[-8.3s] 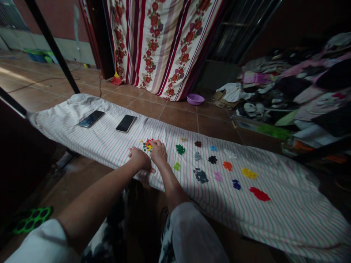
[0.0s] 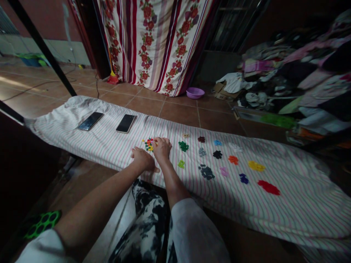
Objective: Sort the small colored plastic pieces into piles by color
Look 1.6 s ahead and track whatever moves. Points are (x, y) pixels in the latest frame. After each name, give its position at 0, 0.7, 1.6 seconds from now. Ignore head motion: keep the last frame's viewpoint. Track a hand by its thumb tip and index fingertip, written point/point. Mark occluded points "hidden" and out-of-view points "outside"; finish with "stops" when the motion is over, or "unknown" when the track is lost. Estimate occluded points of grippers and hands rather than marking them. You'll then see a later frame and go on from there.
small red plastic piece: (154, 140) (148, 139) (147, 139)
right hand: (154, 142)/(153, 141) (150, 141)/(147, 141) (148, 142)/(145, 142)

